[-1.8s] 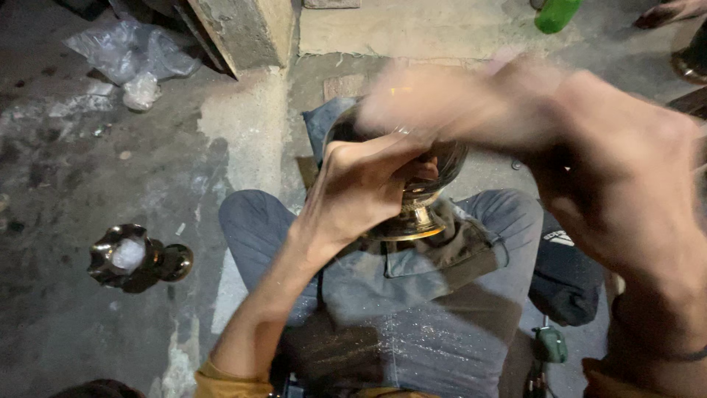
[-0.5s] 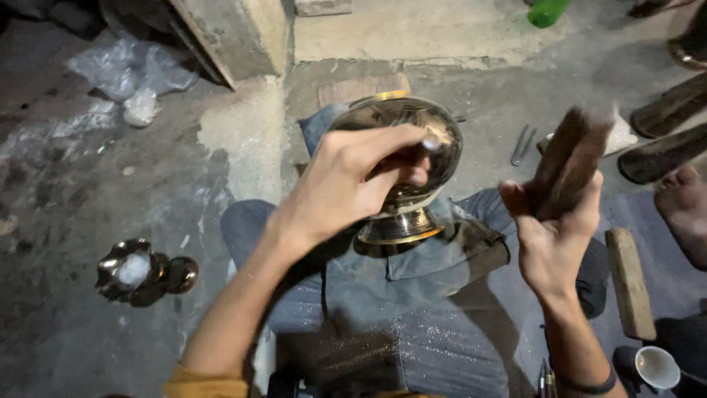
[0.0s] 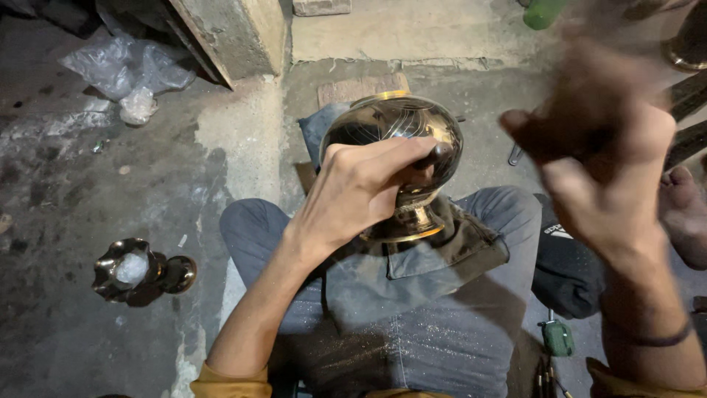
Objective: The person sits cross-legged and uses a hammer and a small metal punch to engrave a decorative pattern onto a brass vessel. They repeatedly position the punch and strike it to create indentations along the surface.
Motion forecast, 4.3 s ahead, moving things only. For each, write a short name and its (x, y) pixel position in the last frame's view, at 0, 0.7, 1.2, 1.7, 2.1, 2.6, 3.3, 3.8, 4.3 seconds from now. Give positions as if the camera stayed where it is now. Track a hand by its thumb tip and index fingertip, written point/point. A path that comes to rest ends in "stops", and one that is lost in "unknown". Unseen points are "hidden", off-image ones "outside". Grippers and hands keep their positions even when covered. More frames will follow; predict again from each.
flat wooden mallet stick: (591, 94) (464, 166) (451, 166) (476, 154) (496, 141) (439, 165) (548, 255) (542, 206) (548, 210)
small metal engraving punch: (435, 154) hidden hidden hidden (413, 174) (445, 171) (490, 168) (498, 191) (493, 158)
left hand: (420, 178)/(434, 140) (399, 188)/(408, 175) (406, 184)/(414, 177) (407, 185)/(412, 184) (395, 181)/(407, 166) (393, 187)/(409, 184) (442, 170)/(501, 163) (454, 175)/(504, 181) (445, 165)/(511, 160)
right hand: (519, 124)/(551, 53) (527, 162)/(483, 104) (523, 139)/(501, 103) (531, 151)/(500, 103) (528, 153)/(489, 107) (523, 172)/(474, 90) (494, 262)/(525, 243) (513, 219)/(555, 213) (511, 236)/(549, 207)

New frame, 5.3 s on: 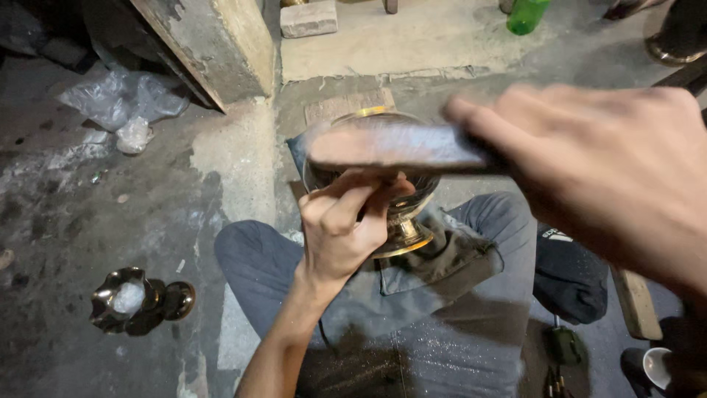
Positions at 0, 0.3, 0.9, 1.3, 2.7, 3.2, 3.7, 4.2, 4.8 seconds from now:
flat wooden mallet stick: (420, 149) (425, 122) (552, 138) (566, 177) (603, 186) (577, 157) (579, 160) (616, 168) (546, 226)
small metal engraving punch: hidden hidden (447, 167) (460, 186) (473, 175) (457, 173) (468, 175) (476, 180) (402, 152)
left hand: (396, 181)/(395, 173) (413, 185)/(404, 177) (420, 183)/(444, 169) (407, 181)/(463, 171) (411, 175)/(479, 159) (434, 190)/(457, 167) (429, 188)/(471, 163) (421, 179)/(490, 162) (375, 160)/(418, 137)
right hand: (505, 150)/(468, 113) (516, 144)/(452, 84) (527, 195)/(536, 115) (521, 204)/(569, 142) (519, 204)/(577, 152) (547, 181)/(599, 122) (548, 203)/(548, 134) (545, 217)/(597, 150) (518, 233)/(548, 200)

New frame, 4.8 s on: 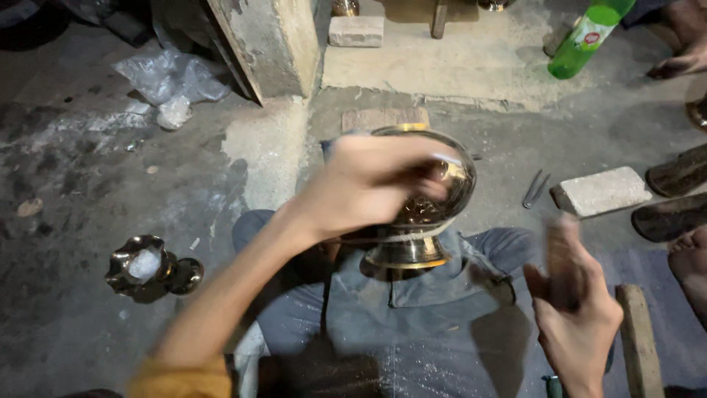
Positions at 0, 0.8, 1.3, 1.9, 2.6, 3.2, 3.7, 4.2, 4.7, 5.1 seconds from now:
flat wooden mallet stick: (561, 269) (568, 297) (563, 213) (501, 187) (508, 176) (573, 205) (592, 248) (586, 235) (572, 236) (577, 239)
small metal engraving punch: (433, 171) (315, 273) (340, 255) (330, 237) (339, 221) (307, 185) (371, 163) (343, 165) (344, 160) (373, 162)
left hand: (405, 175)/(452, 160) (328, 278)/(322, 268) (354, 264)/(350, 261) (346, 249)/(335, 208) (351, 236)/(340, 185) (327, 194)/(323, 176) (392, 180)/(384, 168) (365, 177)/(355, 168) (368, 173)/(356, 161) (396, 182)/(389, 168)
right hand: (531, 272)/(567, 243) (535, 305)/(549, 301) (517, 218)/(538, 204) (477, 193)/(481, 180) (474, 166)/(481, 156) (532, 193)/(562, 181) (531, 249)/(535, 248) (534, 243)/(543, 240) (525, 239)/(533, 241) (529, 248)/(540, 245)

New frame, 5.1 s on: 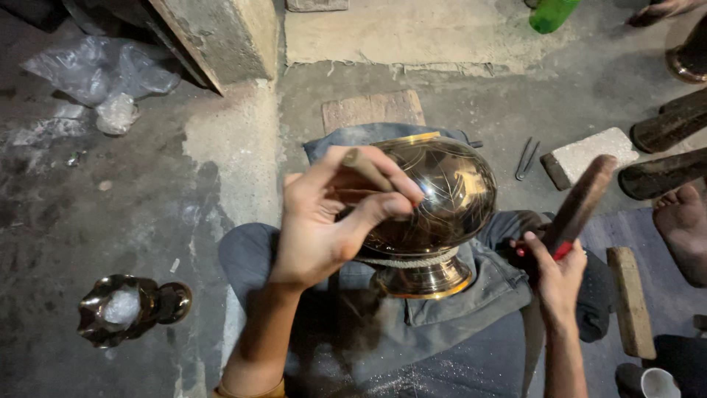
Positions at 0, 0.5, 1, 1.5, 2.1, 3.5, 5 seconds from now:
flat wooden mallet stick: (574, 212) (600, 147) (528, 95) (655, 110) (456, 131) (374, 236) (580, 196)
small metal engraving punch: (376, 177) (409, 164) (437, 173) (444, 177) (408, 184) hidden (508, 214)
left hand: (404, 198)/(396, 182) (415, 185)/(419, 161) (414, 187)/(441, 164) (421, 191)/(446, 157) (407, 191)/(415, 186) (387, 235)/(352, 218) (456, 210)/(526, 201)
right hand: (526, 225)/(537, 220) (583, 182)/(591, 154) (570, 138)/(563, 51) (586, 142)/(579, 67) (543, 116)/(487, 61) (495, 219)/(438, 141) (571, 225)/(608, 180)

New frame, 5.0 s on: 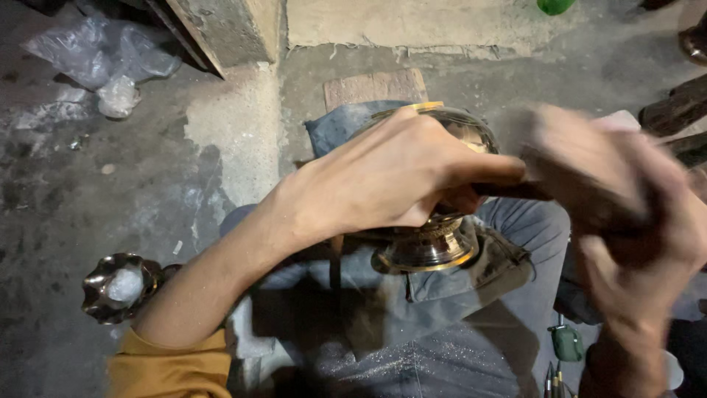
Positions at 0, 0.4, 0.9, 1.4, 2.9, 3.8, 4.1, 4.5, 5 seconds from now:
flat wooden mallet stick: (585, 171) (648, 210) (630, 186) (543, 50) (651, 113) (667, 179) (653, 219) (586, 253) (653, 231)
small metal engraving punch: (510, 190) (521, 207) (501, 193) (445, 162) (475, 150) (511, 171) (518, 194) (517, 224) (501, 199)
left hand: (458, 187)/(530, 176) (463, 194)/(534, 189) (429, 186)/(504, 182) (429, 179)/(444, 160) (453, 169)/(476, 136) (457, 182)/(510, 156) (439, 176)/(536, 169) (461, 189)/(515, 206) (441, 176)/(514, 184)
right hand: (576, 202)/(614, 154) (587, 197)/(644, 159) (579, 184)/(629, 139) (572, 132)/(524, 68) (553, 179)/(582, 160) (601, 195)/(614, 172) (574, 211)/(628, 184) (559, 229)/(648, 215) (573, 205)/(625, 167)

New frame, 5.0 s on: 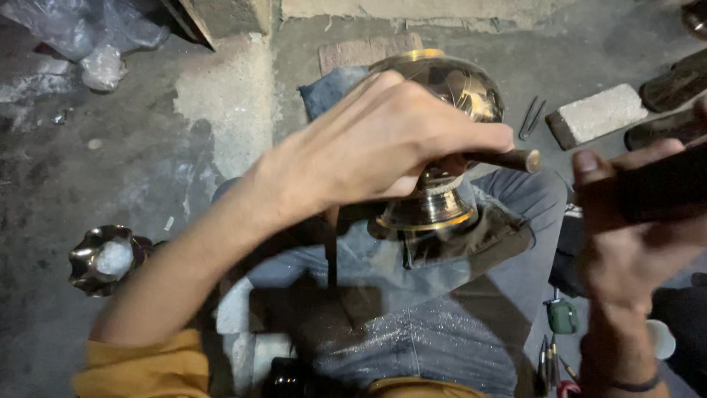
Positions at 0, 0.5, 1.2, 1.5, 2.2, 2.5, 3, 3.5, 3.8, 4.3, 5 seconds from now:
flat wooden mallet stick: (661, 188) (672, 105) (337, 123) (433, 143) (617, 143) (680, 133) (578, 157) (668, 226) (583, 205) (557, 174) (463, 91)
small metal engraving punch: (505, 158) (474, 117) hidden hidden (506, 139) (510, 139) (512, 166) (502, 189) (499, 190) (483, 171) hidden
left hand: (442, 138)/(518, 140) (446, 141)/(465, 110) (397, 148)/(394, 146) (389, 160)/(369, 159) (462, 148)/(514, 125) (461, 142)/(526, 121) (452, 138)/(547, 143) (461, 153)/(526, 171) (455, 158)/(508, 170) (428, 156)/(489, 155) (396, 141)/(408, 119)
right hand: (577, 166)/(633, 122) (570, 124)/(590, 66) (503, 76)/(472, 43) (521, 101)/(508, 62) (556, 181)/(576, 167) (605, 160)/(648, 118) (575, 191)/(601, 152) (559, 200)/(574, 180) (551, 197)/(576, 179) (557, 176)/(564, 149) (545, 100)/(527, 60)

